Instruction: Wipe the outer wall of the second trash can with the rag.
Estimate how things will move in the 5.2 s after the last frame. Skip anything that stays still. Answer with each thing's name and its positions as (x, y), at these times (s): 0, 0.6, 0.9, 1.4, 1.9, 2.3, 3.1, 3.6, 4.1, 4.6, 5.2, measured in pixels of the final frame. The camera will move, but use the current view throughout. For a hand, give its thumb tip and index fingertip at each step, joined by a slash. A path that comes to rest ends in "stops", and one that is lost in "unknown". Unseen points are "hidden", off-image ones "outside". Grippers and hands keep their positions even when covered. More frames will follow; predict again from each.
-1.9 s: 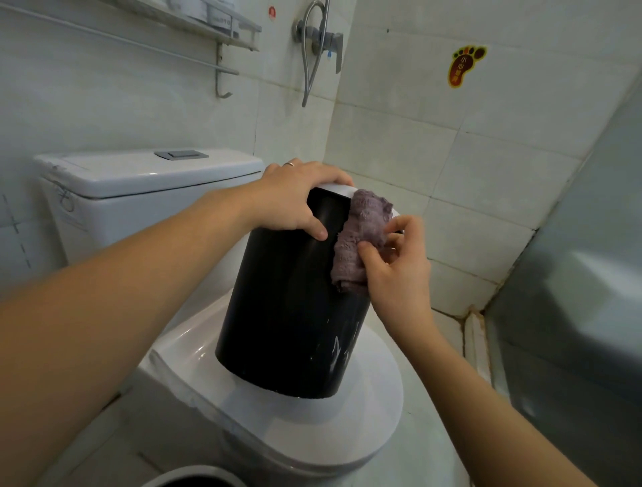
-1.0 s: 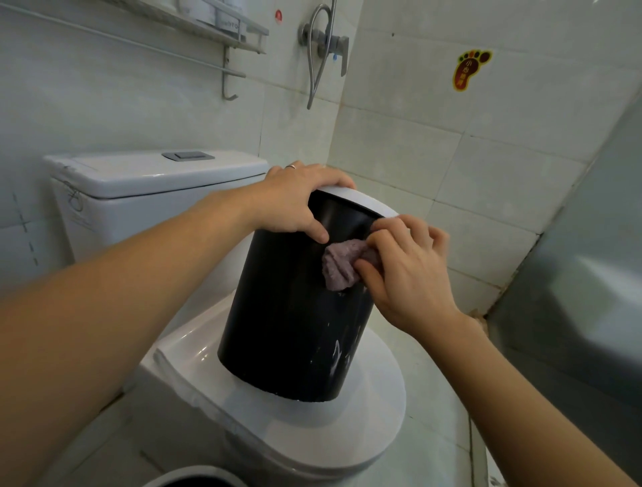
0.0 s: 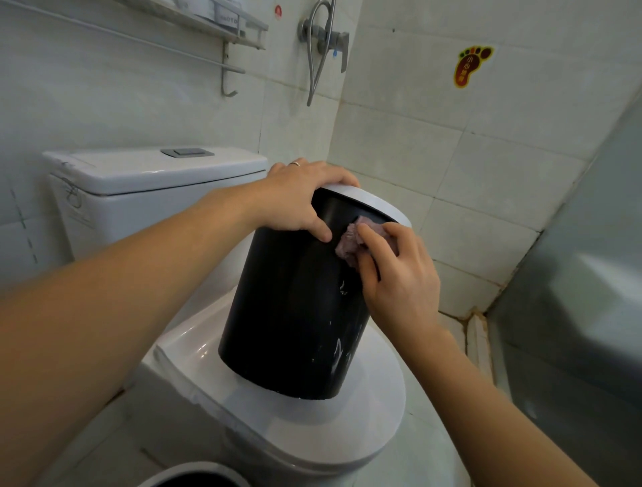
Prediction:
black trash can with white rim and deer print: (306, 291) (306, 292) (306, 291) (306, 291) (303, 287) (303, 283) (303, 280) (304, 278) (301, 277) (302, 278) (307, 277)
purple rag: (358, 241) (364, 241) (359, 243) (344, 269) (337, 279) (342, 252) (339, 249) (327, 273) (323, 296) (326, 316) (328, 355)
left hand: (332, 235)/(361, 185) (333, 237)/(362, 188) (333, 236)/(363, 188) (334, 236)/(363, 188) (328, 234)/(356, 185) (331, 232)/(348, 183) (328, 226)/(353, 172) (326, 229)/(351, 171) (323, 227)/(346, 172) (322, 227)/(347, 173) (317, 223)/(332, 175)
right hand: (365, 248)/(367, 228) (360, 249)/(371, 235) (361, 247)/(366, 239) (343, 283)/(351, 258) (347, 286)/(344, 267) (351, 259)/(353, 242) (348, 258)/(350, 240) (338, 281)/(335, 267) (335, 302)/(331, 291) (336, 323)/(332, 309) (332, 359)/(335, 333)

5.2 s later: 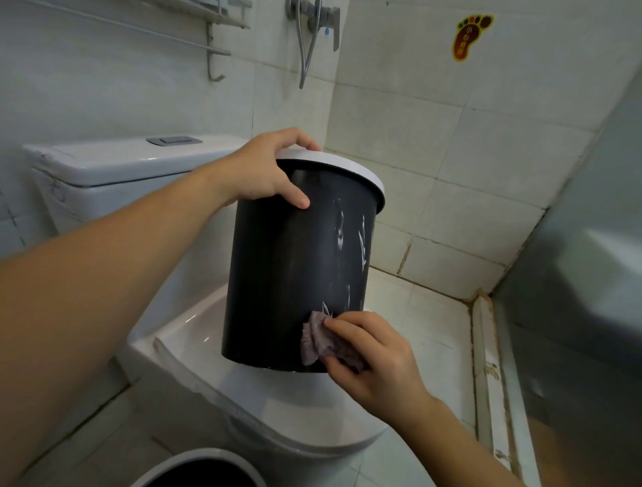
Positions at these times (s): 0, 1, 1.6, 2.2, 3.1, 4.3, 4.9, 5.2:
black trash can with white rim and deer print: (300, 262) (301, 271) (299, 272) (298, 277) (298, 276) (297, 269) stops
purple rag: (323, 339) (332, 279) (322, 270) (331, 227) (342, 233) (326, 291) (316, 328) (320, 327)
left hand: (307, 206)/(320, 155) (325, 218)/(354, 154) (321, 218)/(349, 154) (319, 207)/(352, 153) (317, 207)/(352, 155) (317, 206)/(345, 155) (314, 204)/(339, 153) (312, 204)/(336, 152)
right hand: (327, 343)/(329, 317) (343, 286)/(338, 269) (334, 279)/(328, 262) (345, 236)/(340, 218) (355, 240)/(348, 226) (341, 292)/(332, 280) (331, 329)/(322, 317) (331, 335)/(325, 321)

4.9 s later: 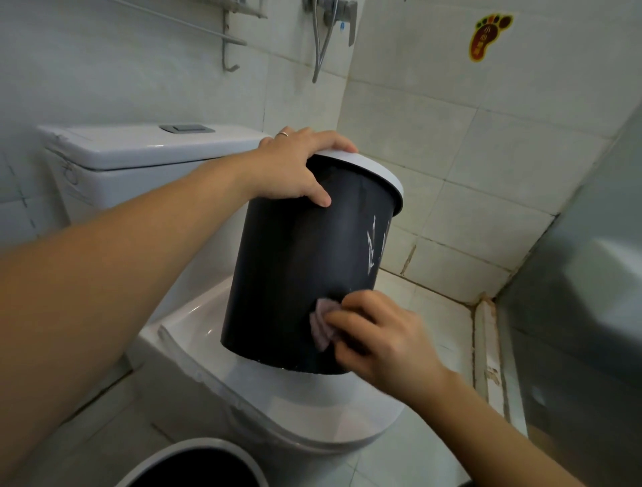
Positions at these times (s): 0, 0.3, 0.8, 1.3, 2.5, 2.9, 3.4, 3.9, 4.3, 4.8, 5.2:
black trash can with white rim and deer print: (306, 262) (305, 261) (304, 258) (312, 256) (314, 266) (315, 270) (316, 278) (314, 275) stops
purple rag: (325, 323) (328, 323) (330, 340) (332, 332) (325, 317) (350, 226) (368, 201) (378, 200) (368, 226) (366, 223) (378, 212)
left hand: (327, 198)/(355, 147) (326, 197)/(352, 146) (333, 200)/(345, 149) (336, 200)/(355, 143) (339, 211)/(365, 148) (340, 202)/(373, 150) (341, 204)/(378, 152) (335, 204)/(374, 153) (330, 205)/(372, 153) (331, 203)/(372, 154) (356, 211)/(372, 156)
right hand: (339, 325)/(331, 313) (340, 331)/(334, 316) (337, 346)/(336, 319) (337, 340)/(335, 316) (340, 321)/(329, 301) (358, 238)/(359, 211) (378, 210)/(379, 186) (390, 205)/(387, 183) (383, 231)/(375, 213) (382, 230)/(376, 210) (386, 223)/(388, 201)

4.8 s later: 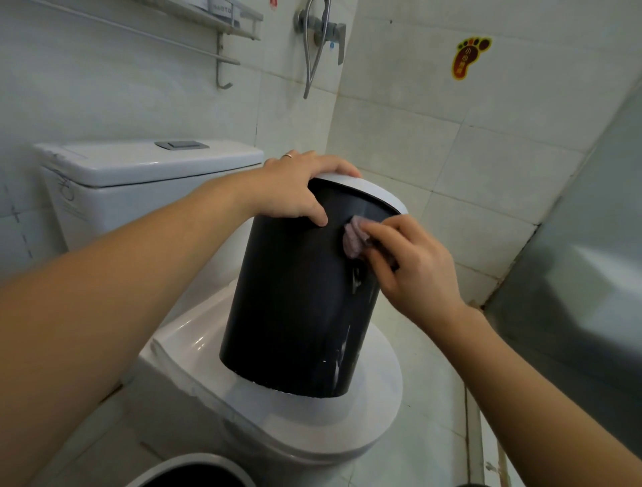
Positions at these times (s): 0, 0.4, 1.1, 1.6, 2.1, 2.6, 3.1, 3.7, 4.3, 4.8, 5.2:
black trash can with white rim and deer print: (305, 285) (306, 285) (309, 285) (304, 281) (304, 281) (303, 280) (303, 276) (303, 275) (300, 273) stops
purple rag: (356, 237) (367, 226) (358, 219) (350, 215) (343, 239) (344, 251) (343, 263) (328, 298) (316, 328) (321, 337) (319, 366)
left hand: (323, 218)/(360, 172) (347, 225)/(361, 174) (332, 221)/(358, 174) (320, 220)/(354, 170) (327, 218)/(351, 169) (326, 218)/(350, 168) (326, 216)/(345, 165) (330, 225)/(340, 163) (324, 224)/(336, 162) (322, 224)/(333, 162) (324, 231)/(337, 167)
right hand: (371, 243)/(365, 224) (375, 237)/(376, 216) (365, 228)/(366, 207) (358, 223)/(355, 206) (355, 247)/(350, 230) (356, 259)/(353, 240) (354, 272)/(351, 253) (340, 306)/(335, 291) (330, 335)/(321, 322) (337, 343)/(327, 326) (332, 367)/(321, 354)

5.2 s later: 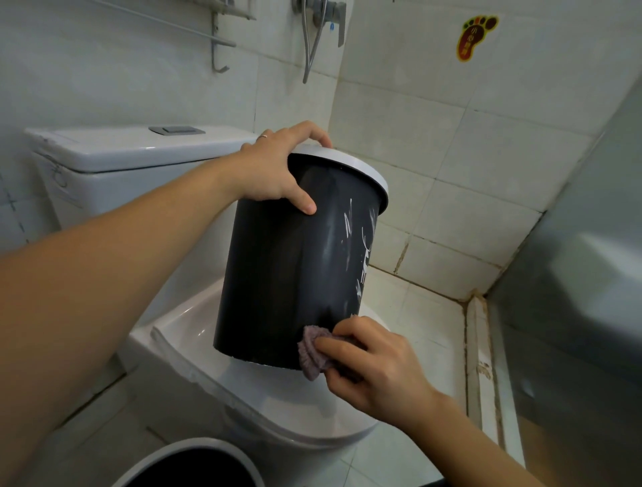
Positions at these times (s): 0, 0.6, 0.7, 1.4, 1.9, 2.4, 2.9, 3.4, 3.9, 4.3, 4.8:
black trash can with white rim and deer print: (296, 258) (295, 262) (294, 262) (299, 267) (300, 272) (301, 277) (298, 273) stops
purple rag: (316, 351) (308, 350) (306, 351) (307, 335) (320, 267) (344, 195) (342, 229) (344, 225) (348, 224) (353, 216) (342, 241)
left hand: (321, 216)/(335, 150) (326, 213)/(348, 146) (324, 213)/(350, 146) (325, 218)/(354, 152) (325, 199)/(360, 151) (330, 202)/(369, 153) (326, 212)/(360, 155) (323, 214)/(359, 155) (322, 213)/(359, 156) (323, 212)/(360, 156) (333, 213)/(358, 153)
right hand: (329, 353)/(319, 340) (320, 349)/(311, 337) (319, 350)/(309, 339) (324, 335)/(312, 324) (335, 271)/(329, 259) (354, 201)/(351, 183) (359, 235)/(350, 218) (360, 232)/(351, 215) (363, 232)/(355, 214) (367, 223)/(361, 205) (354, 249)/(351, 230)

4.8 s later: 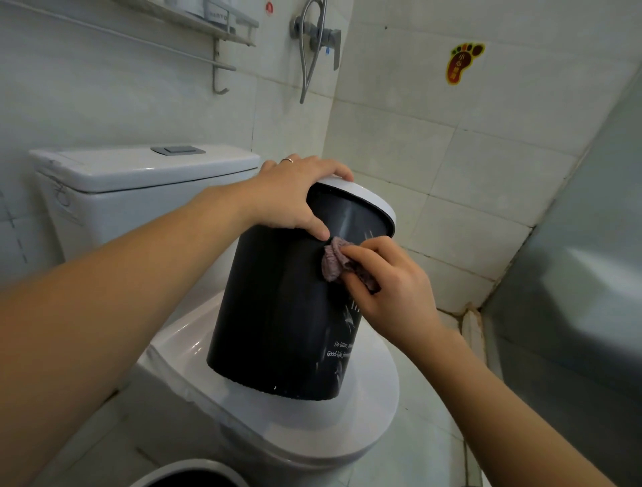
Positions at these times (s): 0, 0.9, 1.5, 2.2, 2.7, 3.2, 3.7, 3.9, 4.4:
black trash can with white rim and deer print: (294, 288) (295, 281) (295, 280) (296, 278) (296, 276) (295, 275) (296, 279) (295, 279) (305, 281)
purple rag: (339, 260) (324, 268) (325, 265) (325, 299) (325, 308) (331, 308) (324, 338) stops
left hand: (330, 232)/(354, 175) (313, 229)/(336, 169) (313, 228)/(336, 167) (313, 228)/(334, 166) (313, 226)/(334, 167) (310, 227)/(329, 166) (327, 231)/(335, 171) (324, 233)/(342, 169) (325, 234)/(341, 173)
right hand: (350, 267)/(348, 249) (338, 274)/(330, 255) (339, 271)/(332, 252) (338, 310)/(332, 290) (337, 318)/(333, 297) (341, 315)/(337, 296) (332, 345)/(332, 324) (333, 344)/(331, 324) (332, 342)/(335, 320)

